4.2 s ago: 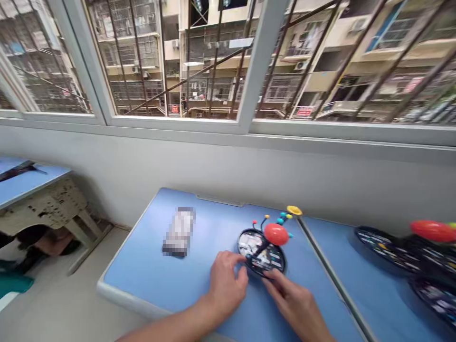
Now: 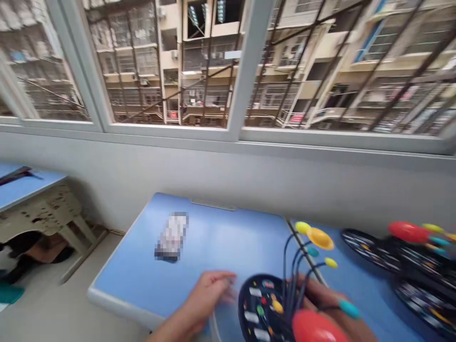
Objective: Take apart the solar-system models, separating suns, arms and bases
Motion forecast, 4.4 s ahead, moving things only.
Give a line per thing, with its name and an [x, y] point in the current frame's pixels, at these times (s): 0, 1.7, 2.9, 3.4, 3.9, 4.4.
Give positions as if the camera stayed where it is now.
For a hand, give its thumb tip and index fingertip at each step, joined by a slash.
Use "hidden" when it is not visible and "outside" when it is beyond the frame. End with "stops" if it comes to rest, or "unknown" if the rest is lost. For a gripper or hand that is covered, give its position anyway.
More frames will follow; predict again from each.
black round solar-system model base: [266, 309] [287, 256] [269, 246] [269, 247] [279, 256] [288, 263]
clear round plastic dish: [227, 318] [233, 230] stops
red sun half-shell: [318, 334] [304, 243] [284, 236] [283, 241] [289, 243] [297, 243]
red sun half-shell: [318, 322] [303, 236] [286, 231] [285, 235] [290, 237] [298, 238]
short black arm with red planet: hidden [288, 246] hidden hidden [278, 250] hidden
left hand: [232, 281]/[239, 277] [265, 272]/[268, 262] [274, 265]/[282, 269] [265, 265]/[274, 274] [273, 265]/[280, 258] [290, 253]/[294, 258]
right hand: [294, 288]/[292, 296] [301, 246]/[304, 252] [275, 244]/[278, 250] [277, 249]/[276, 253] [309, 240]/[304, 232] [299, 248]/[289, 238]

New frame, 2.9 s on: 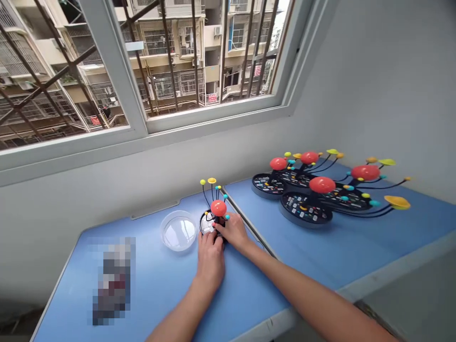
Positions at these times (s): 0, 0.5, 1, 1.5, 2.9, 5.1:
black round solar-system model base: [212, 226] [212, 227] [220, 232] [228, 233] [230, 227] [230, 227]
red sun half-shell: [219, 211] [220, 215] [222, 217] [224, 215] [175, 242] outside
red sun half-shell: [219, 205] [220, 209] [221, 211] [224, 210] [180, 237] hidden
short black arm with red planet: hidden hidden [216, 229] hidden [226, 223] [226, 223]
left hand: [219, 242]/[226, 241] [214, 246]/[223, 249] [217, 243]/[220, 234] [226, 224]/[229, 226] [172, 240]/[180, 222] outside
right hand: [216, 221]/[219, 225] [218, 225]/[219, 229] [228, 210]/[225, 204] [226, 220]/[218, 214] [176, 251]/[172, 233] unknown

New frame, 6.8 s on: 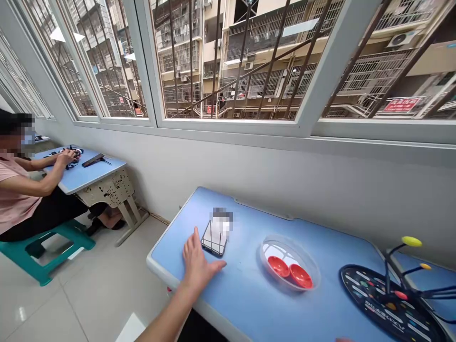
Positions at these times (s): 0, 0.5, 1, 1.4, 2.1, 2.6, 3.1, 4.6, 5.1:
black round solar-system model base: [388, 304] [388, 304] [388, 304] [389, 299] [398, 304] [398, 296] stops
short black arm with teal planet: hidden hidden hidden hidden [412, 281] [394, 299] [326, 272] [324, 256] [307, 256]
left hand: [221, 262]/[197, 229] [216, 252]/[199, 221] [269, 265]/[259, 243] [377, 309]/[378, 285] [408, 297]/[410, 297] [373, 302]/[385, 314] [318, 264]/[324, 266] [271, 244]/[278, 249] [273, 243]/[277, 248]

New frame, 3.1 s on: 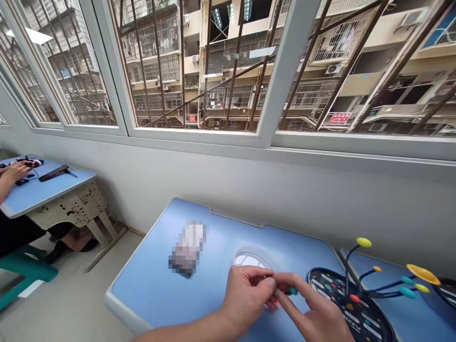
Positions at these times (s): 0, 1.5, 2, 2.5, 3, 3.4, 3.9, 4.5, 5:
short black arm with teal planet: [286, 290] [285, 270] [272, 271] [262, 270] [268, 280] [271, 286] [308, 279] [272, 267] [275, 271]
left hand: [280, 281]/[286, 282] [240, 259]/[247, 264] [243, 258]/[247, 262] [255, 263]/[260, 265] [270, 283]/[271, 265] [272, 287]/[277, 289] [239, 251]/[242, 253] [244, 255]/[253, 255] [250, 264]/[259, 261]
right hand: [274, 288]/[272, 284] [281, 270]/[281, 269] [269, 270]/[266, 272] [264, 273]/[260, 265] [276, 284]/[267, 289] [278, 287]/[272, 292] [313, 278]/[309, 284] [278, 270]/[269, 263] [357, 328]/[347, 326]

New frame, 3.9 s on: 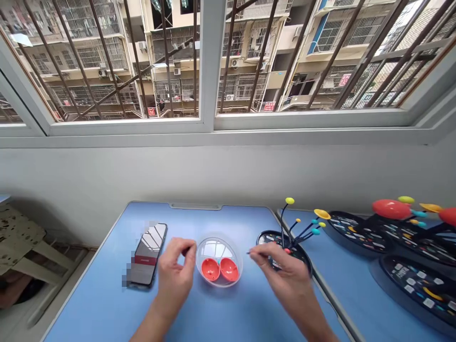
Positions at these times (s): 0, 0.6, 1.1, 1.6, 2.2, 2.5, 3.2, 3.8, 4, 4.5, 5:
black round solar-system model base: [285, 251] [285, 251] [285, 251] [285, 251] [285, 251] [281, 260] [288, 261] stops
short black arm with teal planet: [251, 253] [226, 249] [228, 253] stops
short black arm with red planet: [287, 251] [287, 251] [287, 251] [281, 244] [275, 238] [275, 241] [243, 239] [236, 246] [239, 247] [263, 237] [231, 251]
left hand: [191, 248]/[195, 248] [201, 247]/[209, 244] [204, 256]/[212, 250] [235, 300]/[247, 301] [251, 318]/[267, 318] [290, 316]/[289, 290] [236, 247]/[243, 249] [232, 254]/[232, 248] [234, 256]/[238, 258] [235, 262]/[239, 257] [231, 252]/[229, 260]
right hand: [254, 251]/[253, 257] [231, 250]/[224, 246] [288, 280]/[283, 281] [289, 245]/[284, 238] [285, 245]/[286, 243] [285, 247]/[286, 244] [240, 250]/[231, 246] [232, 247]/[231, 254] [234, 250]/[236, 258] [262, 236]/[257, 237] [230, 256]/[223, 244]

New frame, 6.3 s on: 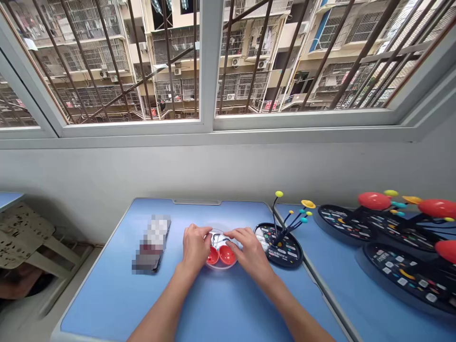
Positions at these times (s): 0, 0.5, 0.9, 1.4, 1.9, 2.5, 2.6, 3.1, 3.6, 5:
black arm with small orange planet: [286, 219] [286, 219] [286, 219] [283, 220] [290, 212] [229, 225] [225, 225] [233, 228] [243, 225] [220, 233]
left hand: [208, 234]/[214, 230] [261, 294]/[269, 299] [256, 298]/[253, 303] [268, 298]/[280, 289] [297, 293]/[294, 269] [228, 233]/[231, 234] [226, 235]/[230, 236] [226, 237]/[229, 246] [223, 237]/[230, 233] [214, 233]/[217, 240]
right hand: [228, 240]/[221, 237] [289, 240]/[290, 232] [280, 234]/[277, 229] [280, 236]/[280, 235] [290, 223]/[288, 223] [229, 241]/[230, 241] [230, 236]/[228, 231] [222, 230]/[224, 238] [231, 223]/[225, 223] [225, 235]/[221, 237]

